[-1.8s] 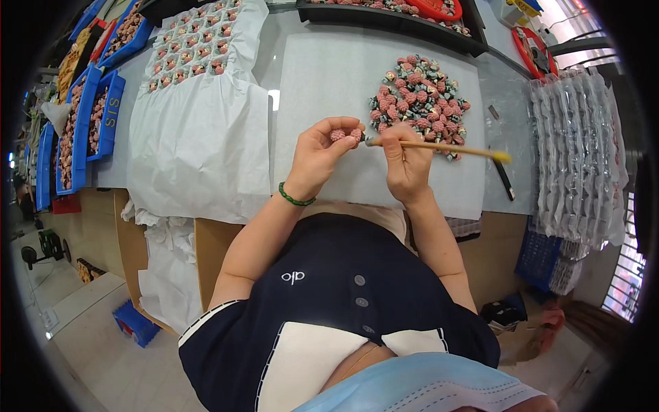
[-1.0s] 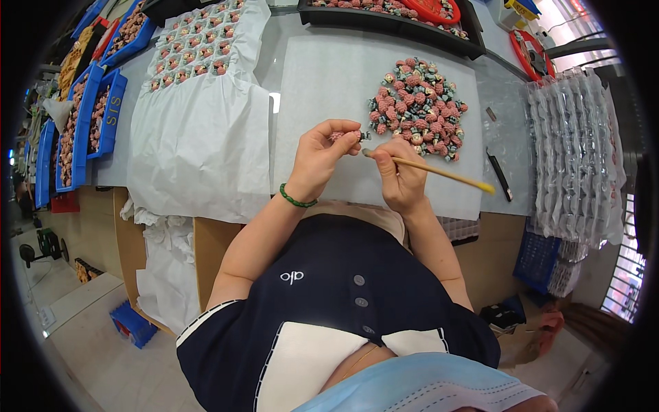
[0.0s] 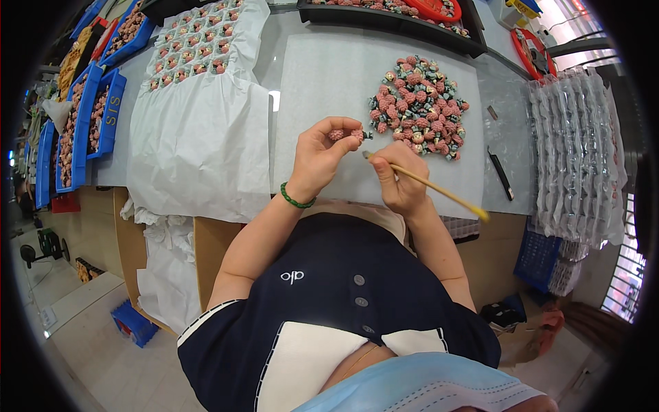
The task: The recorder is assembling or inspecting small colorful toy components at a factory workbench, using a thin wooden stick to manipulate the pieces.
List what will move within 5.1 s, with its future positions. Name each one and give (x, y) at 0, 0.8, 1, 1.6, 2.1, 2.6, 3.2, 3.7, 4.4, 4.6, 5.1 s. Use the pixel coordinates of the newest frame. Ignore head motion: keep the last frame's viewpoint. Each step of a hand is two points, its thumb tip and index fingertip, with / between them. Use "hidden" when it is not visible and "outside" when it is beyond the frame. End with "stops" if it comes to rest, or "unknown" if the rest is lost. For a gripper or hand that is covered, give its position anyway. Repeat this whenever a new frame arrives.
thin wooden stick with yellow ends: (427, 183) (408, 188) (408, 182) (420, 184) (407, 181) (423, 191) (420, 183) (402, 158) (356, 120) (350, 119) (343, 162)
pair of small pink-headed toy figurines: (349, 135) (349, 137) (349, 139) (342, 137) (340, 131) (341, 130) (342, 134) (339, 140) (311, 124) (310, 127) (327, 141)
left hand: (356, 137)/(358, 126) (354, 137)/(357, 128) (355, 142)/(358, 129) (349, 143)/(353, 127) (346, 134)/(348, 122) (345, 129)/(347, 122) (345, 135)/(349, 124) (343, 139)/(347, 131) (308, 119)/(310, 113) (306, 123)/(309, 115) (325, 142)/(329, 130)
right hand: (368, 159)/(372, 159) (401, 143)/(393, 135) (406, 140)/(393, 124) (379, 144)/(371, 151) (361, 149)/(360, 154) (398, 151)/(390, 147) (394, 142)/(386, 125) (364, 135)/(362, 139) (322, 113)/(321, 118) (318, 115)/(319, 119) (337, 143)/(347, 138)

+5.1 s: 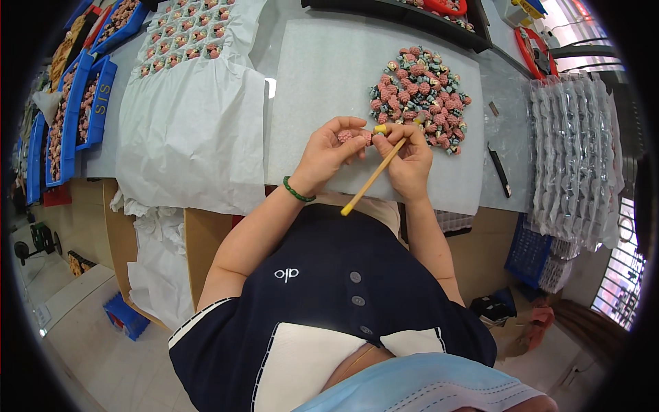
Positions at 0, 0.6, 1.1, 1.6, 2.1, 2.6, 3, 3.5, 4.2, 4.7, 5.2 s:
thin wooden stick with yellow ends: (383, 166) (323, 199) (246, 241) (384, 194) (494, 241) (521, 231) (483, 198) (459, 182) (411, 171) (450, 172) (424, 171)
pair of small pink-headed toy figurines: (356, 136) (345, 140) (260, 120) (196, 110) (153, 106) stops
small pink-headed toy figurine: hidden hidden hidden hidden hidden (510, 160) (476, 161) (450, 143) (401, 134) (439, 136) (414, 135)
left hand: (363, 140)/(366, 123) (296, 184)/(302, 144) (69, 127)/(62, 121) (156, 89)/(139, 93) (426, 126)/(447, 110) (507, 160)/(509, 145) (471, 157)/(472, 147) (447, 138)/(449, 129) (394, 127)/(402, 120) (429, 132)/(433, 123) (405, 134)/(410, 121)
right hand: (377, 141)/(389, 136) (307, 159)/(326, 156) (215, 189)/(222, 188) (362, 152)/(357, 154) (492, 201)/(481, 196) (518, 200)/(523, 198) (478, 178)/(489, 174) (455, 157)/(466, 154) (400, 151)/(419, 143) (437, 153)/(455, 152) (415, 151)/(439, 146)

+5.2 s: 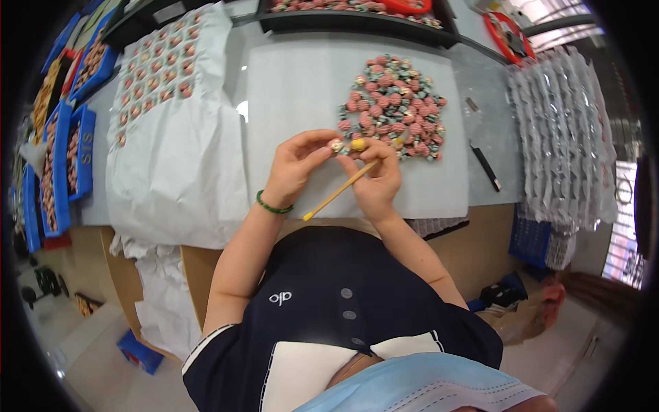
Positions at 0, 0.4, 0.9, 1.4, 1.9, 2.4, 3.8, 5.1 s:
thin wooden stick with yellow ends: (352, 180) (333, 185) (329, 190) (329, 192) (343, 203) (322, 157) (334, 199) (325, 186)
small pink-headed toy figurine: (338, 146) (318, 151) (313, 155) (311, 152) (310, 151) (293, 154) hidden hidden
small pink-headed toy figurine: hidden hidden hidden hidden hidden hidden (312, 157) (302, 149)
left hand: (327, 148)/(334, 133) (310, 154)/(318, 138) (302, 155)/(311, 142) (305, 155)/(312, 136) (305, 155)/(313, 137) (284, 148)/(297, 132) (301, 149)/(311, 149) (303, 152)/(305, 134)
right hand: (342, 161)/(364, 153) (324, 166)/(344, 156) (319, 167)/(334, 163) (322, 167)/(336, 164) (340, 162)/(344, 155) (319, 130)/(330, 126) (319, 167)/(338, 167) (319, 168)/(326, 169)

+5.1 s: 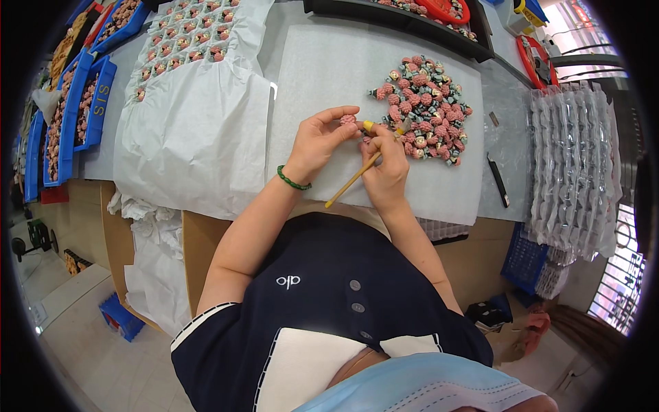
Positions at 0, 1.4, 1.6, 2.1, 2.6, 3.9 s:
thin wooden stick with yellow ends: (368, 165) (317, 214) (316, 212) (331, 198) hidden (342, 187)
small pink-headed toy figurine: (351, 124) (287, 145) (185, 102) hidden hidden hidden
left hand: (353, 126)/(356, 110) (288, 154)/(292, 124) (191, 105)/(183, 85) (138, 92)/(125, 84) (141, 92)/(132, 85) (143, 81)/(133, 76)
right hand: (364, 146)/(372, 148) (312, 170)/(332, 177) (311, 170)/(330, 176) (323, 160)/(342, 166) unknown

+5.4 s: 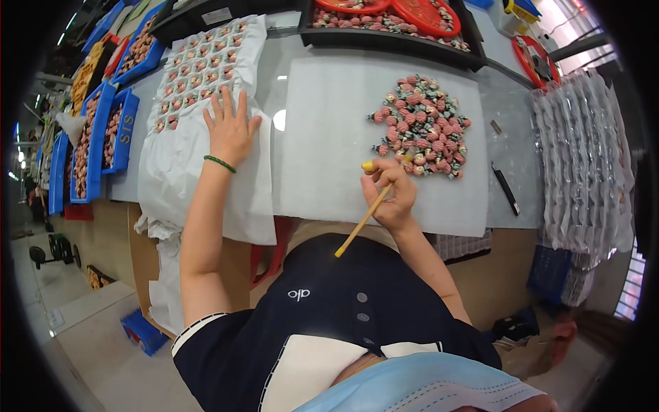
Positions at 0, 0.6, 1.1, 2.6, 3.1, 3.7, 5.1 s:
thin wooden stick with yellow ends: (373, 208) (407, 220) (383, 213) (400, 152) (406, 165) (364, 185) (374, 214)
small pink-headed toy figurine: (376, 117) (398, 120) (359, 166) (337, 167) (327, 167) (299, 175) (321, 170)
small pink-headed toy figurine: hidden hidden (365, 118) (365, 118) (365, 118) (350, 138) (359, 164)
left hand: (256, 118)/(240, 92) (388, 126)/(391, 115) (351, 162)/(360, 151) (329, 163)/(339, 155) (320, 160)/(329, 154) (306, 153)/(321, 144) (338, 173)/(347, 154)
right hand: (366, 177)/(382, 182) (398, 183)/(414, 193) (366, 175)/(382, 182) (360, 156)/(348, 163) (368, 134)/(366, 142) (326, 149)/(348, 149) (355, 180)/(374, 184)

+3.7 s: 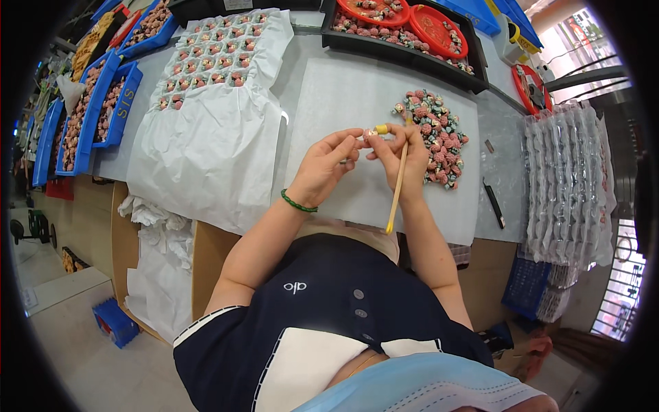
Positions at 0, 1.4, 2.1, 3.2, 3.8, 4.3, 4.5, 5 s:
thin wooden stick with yellow ends: (401, 173) (399, 203) (435, 203) (444, 156) (415, 202) (415, 202) (407, 203) (372, 208)
small pink-headed toy figurine: (344, 158) (361, 157) (360, 161) (362, 164) (365, 164) hidden hidden hidden
small pink-headed toy figurine: (371, 136) (375, 161) (374, 164) (380, 167) (382, 168) (375, 170) (369, 174) (252, 125)
left hand: (351, 139)/(360, 134) (374, 162)/(381, 146) (370, 160)/(379, 152) (377, 165)/(384, 156) (376, 164)/(384, 155) (377, 162)/(380, 149) (366, 168)/(370, 154) (263, 126)/(264, 109)
right hand: (371, 137)/(389, 141) (383, 172)/(402, 177) (423, 166)/(418, 146) (403, 154)/(396, 162) (391, 173)/(405, 168) (383, 167)/(394, 165) (375, 166)/(388, 164) (349, 164)/(353, 166)

